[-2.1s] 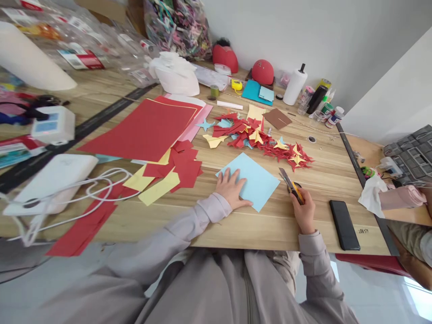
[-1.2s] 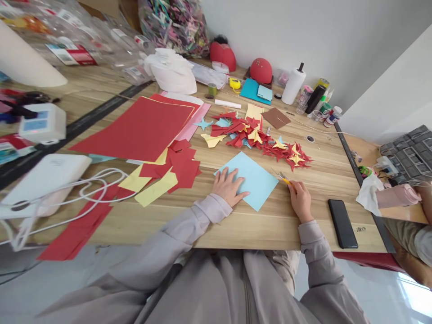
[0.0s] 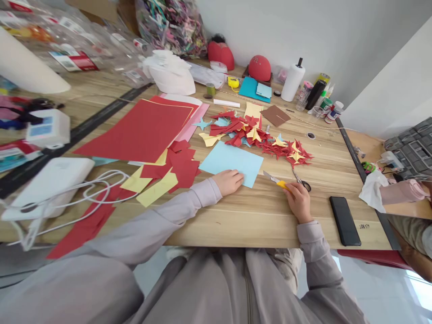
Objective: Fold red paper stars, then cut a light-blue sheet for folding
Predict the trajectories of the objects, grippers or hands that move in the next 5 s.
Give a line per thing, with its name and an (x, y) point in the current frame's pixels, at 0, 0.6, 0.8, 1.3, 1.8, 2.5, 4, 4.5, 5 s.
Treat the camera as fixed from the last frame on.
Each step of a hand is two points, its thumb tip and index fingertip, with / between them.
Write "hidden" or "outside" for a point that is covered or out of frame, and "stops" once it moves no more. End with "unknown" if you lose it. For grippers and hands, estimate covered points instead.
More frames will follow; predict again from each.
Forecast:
light-blue paper sheet: (240, 170) (236, 164) (234, 167) (232, 169) (235, 172) (236, 176) (234, 179) stops

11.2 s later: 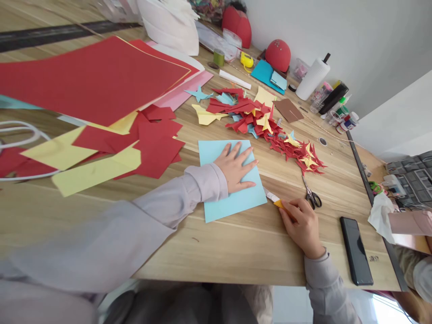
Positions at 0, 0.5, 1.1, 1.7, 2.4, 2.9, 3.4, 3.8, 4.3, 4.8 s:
yellow utility knife: (278, 203) (276, 202) (276, 202) (276, 202) (277, 201) (275, 201) (275, 202) (276, 200) (273, 195) (273, 196)
left hand: (254, 183)/(257, 162) (255, 188)/(262, 185) (253, 196)/(262, 187) (253, 198)/(261, 180) (253, 198)/(260, 177) (254, 189)/(260, 179) (254, 189)/(261, 179) (254, 186)/(260, 173) (253, 182)/(259, 172) (253, 182)/(259, 172)
right hand: (284, 210)/(280, 202) (282, 209)/(279, 201) (282, 209)/(278, 202) (282, 209)/(278, 202) (282, 209)/(279, 201) (281, 208)/(277, 200) (281, 208)/(278, 201) (280, 207)/(279, 199) (277, 202)/(275, 194) (277, 202)/(276, 195)

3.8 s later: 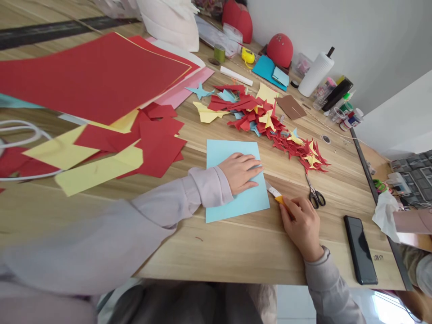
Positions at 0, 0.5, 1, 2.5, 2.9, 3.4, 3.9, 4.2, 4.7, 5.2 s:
yellow utility knife: (279, 199) (276, 194) (276, 194) (274, 190) (273, 190) (275, 191) (273, 190) (274, 190) (280, 187) (282, 187)
left hand: (257, 184)/(262, 171) (255, 180)/(261, 170) (256, 180)/(261, 170) (256, 173)/(261, 169) (255, 172)/(262, 167) (255, 172)/(262, 166) (256, 174)/(263, 168) (256, 174)/(262, 166) (256, 175)/(263, 167) (259, 213)/(262, 184)
right hand: (284, 206)/(282, 198) (281, 200)/(278, 193) (281, 201)/(279, 194) (278, 197)/(276, 189) (277, 196)/(276, 190) (279, 196)/(277, 191) (278, 195)/(277, 189) (278, 196)/(277, 189) (283, 194)/(282, 188) (285, 193)/(284, 188)

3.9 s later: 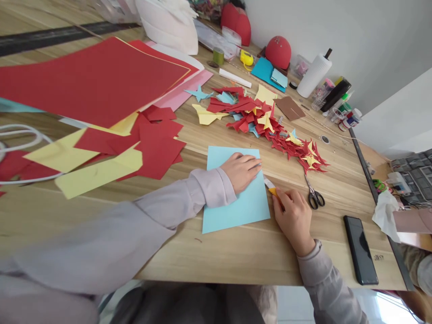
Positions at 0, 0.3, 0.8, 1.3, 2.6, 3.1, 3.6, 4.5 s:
yellow utility knife: (273, 191) (273, 191) (279, 188) (281, 188) (286, 189) (287, 191) (283, 200) (276, 198)
left hand: (256, 176)/(262, 169) (255, 175)/(262, 167) (255, 176)/(262, 168) (258, 214)/(261, 185) (256, 216)/(260, 199) (262, 192)/(264, 179) (261, 179)/(260, 172) (256, 166)/(258, 162)
right hand: (277, 196)/(276, 190) (277, 196)/(276, 190) (282, 195)/(281, 189) (284, 193)/(284, 188) (288, 194)/(288, 190) (291, 197)/(290, 191) (288, 204)/(285, 198) (280, 203)/(277, 196)

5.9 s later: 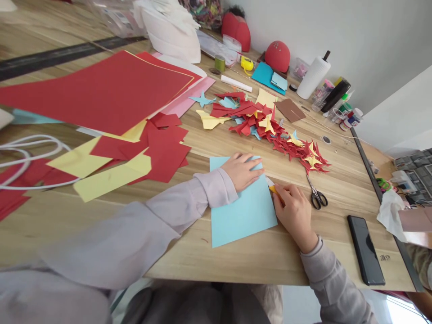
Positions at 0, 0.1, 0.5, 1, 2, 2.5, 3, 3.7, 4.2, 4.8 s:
light-blue paper sheet: (241, 197) (241, 197) (241, 197) (240, 197) (241, 197) (241, 196) (239, 194) (257, 200) (260, 189) (249, 186)
yellow utility knife: (273, 189) (273, 189) (273, 189) (272, 187) (279, 183) (280, 184) (286, 191) (294, 187) (303, 185) (300, 190)
left hand: (258, 177)/(264, 172) (258, 178)/(264, 172) (258, 178)/(264, 172) (258, 177)/(262, 166) (265, 215)/(266, 179) (262, 216)/(270, 190) (256, 206)/(266, 187) (257, 188)/(244, 176) (257, 224)/(264, 183) (248, 237)/(267, 205)
right hand: (278, 194)/(275, 185) (278, 194)/(275, 186) (278, 195)/(276, 187) (276, 192)/(274, 184) (283, 190)/(282, 183) (284, 191)/(284, 183) (289, 197)/(288, 190) (294, 191)/(294, 183) (308, 185)/(301, 180) (298, 186)/(295, 184)

